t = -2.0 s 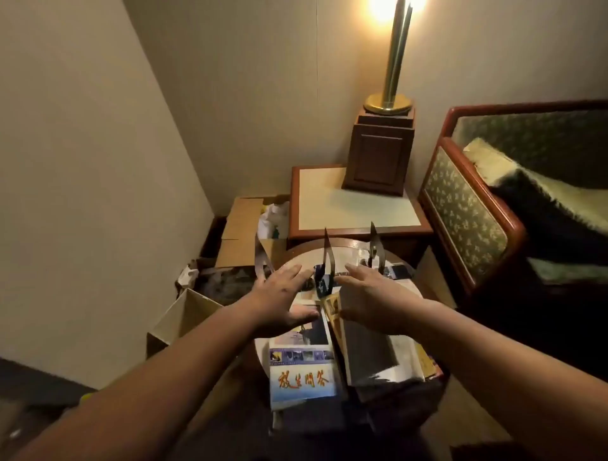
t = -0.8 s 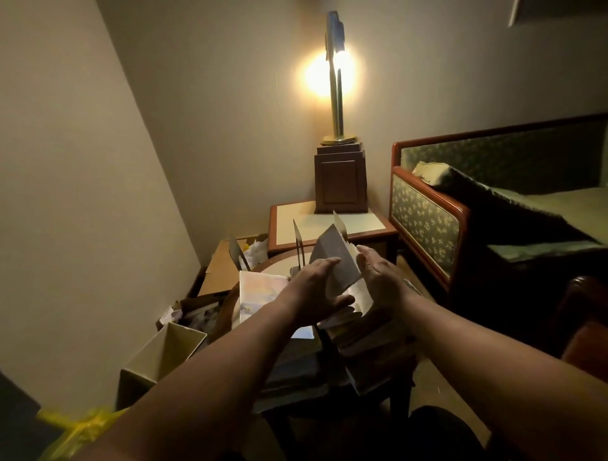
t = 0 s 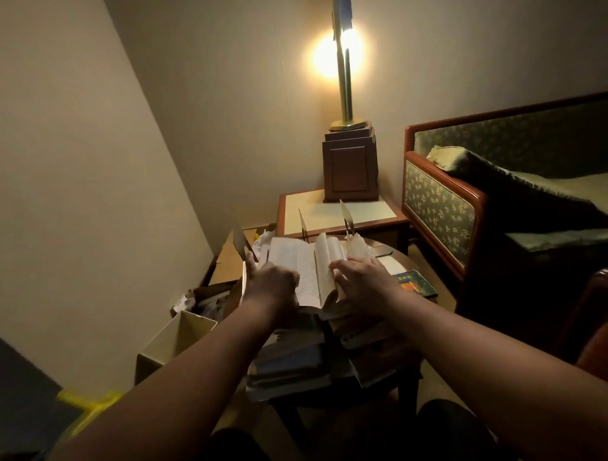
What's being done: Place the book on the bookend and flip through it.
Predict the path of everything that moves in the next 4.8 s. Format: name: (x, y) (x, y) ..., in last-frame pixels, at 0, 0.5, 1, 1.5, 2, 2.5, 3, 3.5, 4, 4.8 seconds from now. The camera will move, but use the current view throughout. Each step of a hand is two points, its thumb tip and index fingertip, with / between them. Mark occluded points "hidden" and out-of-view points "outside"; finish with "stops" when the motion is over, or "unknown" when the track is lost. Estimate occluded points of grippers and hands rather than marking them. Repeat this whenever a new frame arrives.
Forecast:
thick grey-covered book: (318, 274) (321, 268) (319, 268) (317, 272) (314, 277) (314, 277) (317, 275) (316, 275) (309, 276) (306, 277)
left hand: (295, 293)/(296, 284) (312, 279)/(310, 245) (322, 293)/(327, 263) (286, 290)/(293, 287) (279, 313)/(299, 276) (297, 302)/(301, 275) (301, 299)/(303, 266) (310, 297)/(308, 271) (287, 291)/(288, 278) (266, 294)/(269, 285)
right hand: (336, 282)/(329, 265) (339, 285)/(333, 264) (340, 287)/(333, 263) (338, 285)/(333, 276) (323, 284)/(324, 263) (324, 284)/(323, 262) (324, 282)/(323, 261) (314, 279)/(324, 259) (310, 292)/(319, 261) (304, 294)/(316, 264)

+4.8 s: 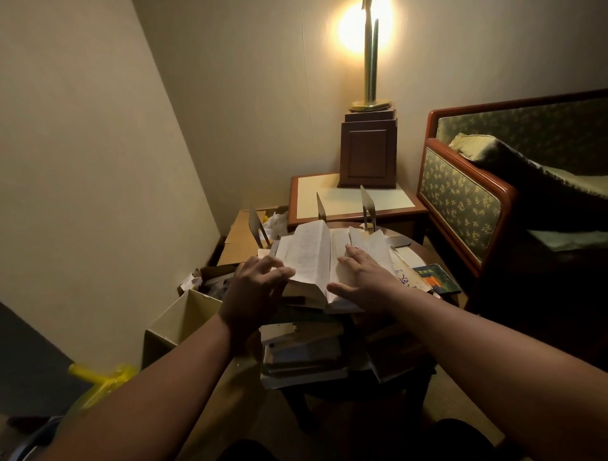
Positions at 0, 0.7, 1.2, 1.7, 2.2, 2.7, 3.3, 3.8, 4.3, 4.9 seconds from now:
thick grey-covered book: (330, 266) (328, 273) (323, 270) (318, 275) (316, 274) (314, 272) (318, 277) stops
left hand: (286, 282)/(290, 273) (286, 309)/(304, 277) (280, 285)/(278, 242) (288, 268)/(281, 254) (275, 252)/(280, 261) (282, 242)/(279, 243) (286, 265)/(287, 254) (307, 291)/(298, 269) (302, 266)/(292, 251) (303, 295)/(296, 270)
right hand: (326, 284)/(337, 253) (332, 270)/(332, 263) (311, 274)/(317, 246) (306, 285)/(309, 254) (310, 282)/(312, 254) (309, 284)/(312, 255) (311, 291)/(313, 260) stops

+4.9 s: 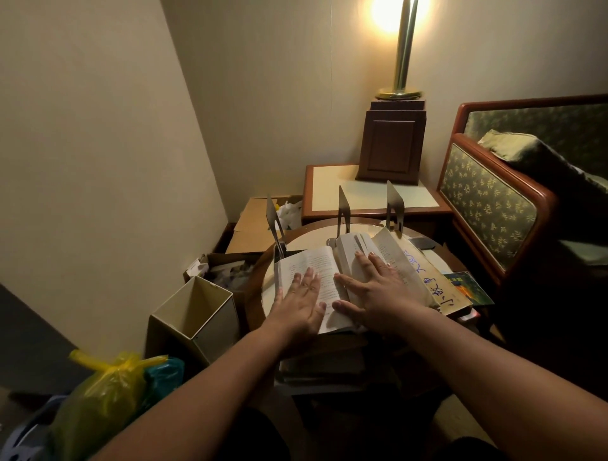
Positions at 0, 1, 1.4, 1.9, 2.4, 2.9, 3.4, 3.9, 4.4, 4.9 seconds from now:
thick grey-covered book: (342, 285) (343, 281) (346, 283) (349, 283) (354, 283) (357, 278) (346, 285) (343, 288) stops
left hand: (324, 299)/(317, 271) (324, 263)/(312, 242) (335, 272)/(339, 246) (334, 276)/(334, 246) (349, 291)/(354, 241) (349, 301)/(362, 287) (317, 318)/(324, 309) (303, 339)/(321, 307) (319, 309)/(314, 290) (319, 304)/(314, 273)
right hand: (334, 301)/(335, 267) (339, 291)/(354, 249) (355, 277)/(358, 251) (380, 314)/(372, 259) (374, 295)/(372, 271) (380, 282)/(370, 274) (367, 295)/(359, 269) (364, 281)/(360, 254) (349, 292)/(351, 250) (342, 301)/(349, 259)

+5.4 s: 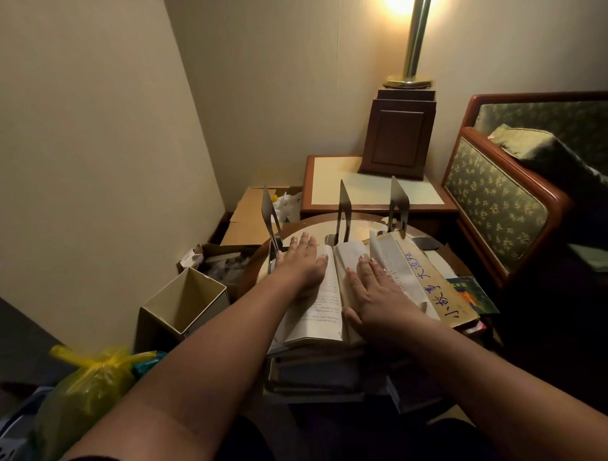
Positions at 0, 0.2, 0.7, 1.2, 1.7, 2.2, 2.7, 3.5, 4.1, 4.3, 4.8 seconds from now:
thick grey-covered book: (339, 293) (339, 294) (336, 297) (337, 295) (336, 295) (336, 293) (333, 295) (332, 296) (330, 295) (325, 296) (334, 294)
left hand: (325, 253)/(311, 235) (327, 253)/(311, 235) (330, 321)/(308, 285) (327, 322)/(305, 287) (326, 322)/(306, 284) (325, 321)/(309, 281) (325, 321)/(305, 276) (291, 293)/(302, 275) (311, 316)/(310, 289) (308, 319)/(308, 290) (308, 310)/(305, 279)
right hand: (340, 304)/(348, 261) (340, 304)/(349, 261) (341, 306)/(347, 260) (341, 309)/(348, 258) (349, 320)/(358, 269) (352, 328)/(368, 281) (339, 312)/(354, 287) (294, 334)/(298, 322) (321, 289)/(328, 274) (321, 295)/(319, 272) (321, 305)/(319, 265)

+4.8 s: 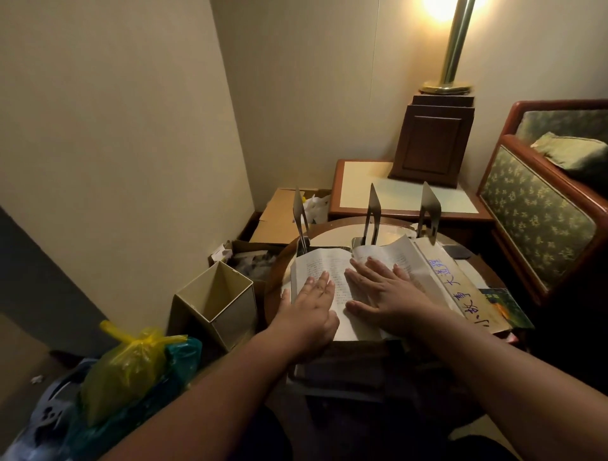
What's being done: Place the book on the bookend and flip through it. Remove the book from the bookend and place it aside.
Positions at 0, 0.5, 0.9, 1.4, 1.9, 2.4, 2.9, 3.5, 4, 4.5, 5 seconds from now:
thick grey-covered book: (359, 293) (363, 291) (365, 288) (365, 288) (365, 287) (365, 289) (365, 290) (360, 280) (377, 273) (409, 286) (407, 290)
blue and white booklet with orange title: hidden hidden hidden hidden hidden hidden hidden (297, 302) (327, 301) (349, 308) (342, 298)
left hand: (333, 306)/(331, 276) (344, 252)/(337, 236) (341, 271)/(336, 248) (336, 313)/(331, 281) (333, 267)/(316, 248) (341, 264)/(308, 243) (332, 256)/(311, 241) (307, 214)/(309, 215) (337, 194)/(353, 209) (389, 241)/(393, 245) (387, 266)/(370, 245)
right hand: (346, 301)/(345, 264) (345, 290)/(352, 258) (345, 289)/(352, 258) (344, 293)/(351, 260) (345, 293)/(352, 260) (345, 293)/(353, 259) (345, 291)/(351, 259) (355, 276)/(347, 259) (385, 222)/(382, 254) (402, 260)/(415, 260) (427, 286)/(437, 246)

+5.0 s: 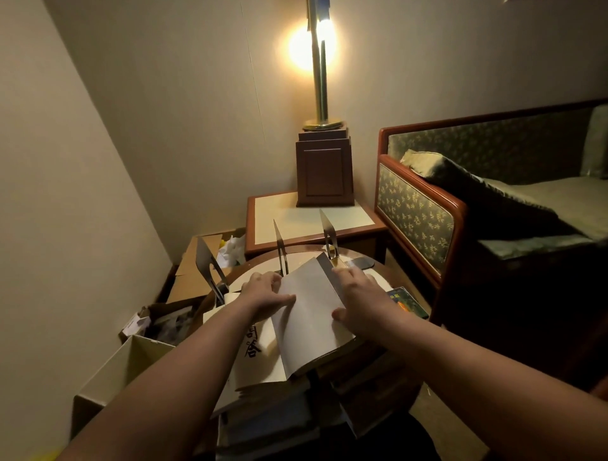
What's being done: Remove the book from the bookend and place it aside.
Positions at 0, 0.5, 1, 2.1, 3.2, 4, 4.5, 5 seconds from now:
thick grey-covered book: (318, 316) (316, 315) (315, 311) (315, 312) (298, 325) (272, 326) (222, 253) (219, 249)
blue and white booklet with orange title: (257, 344) (250, 353) (246, 350) (232, 358) stops
left hand: (297, 297)/(280, 280) (272, 286)/(267, 280) (249, 251)/(267, 275) (277, 292)/(272, 285) (270, 318)/(249, 313) (250, 321)/(238, 300) (194, 239)/(177, 208) (205, 239)/(197, 207)
right hand: (331, 309)/(333, 268) (324, 317)/(318, 289) (327, 299)/(320, 291) (298, 324)/(317, 289) (279, 329)/(293, 296) (265, 331)/(263, 296) (294, 333)/(292, 294) (288, 328)/(295, 305)

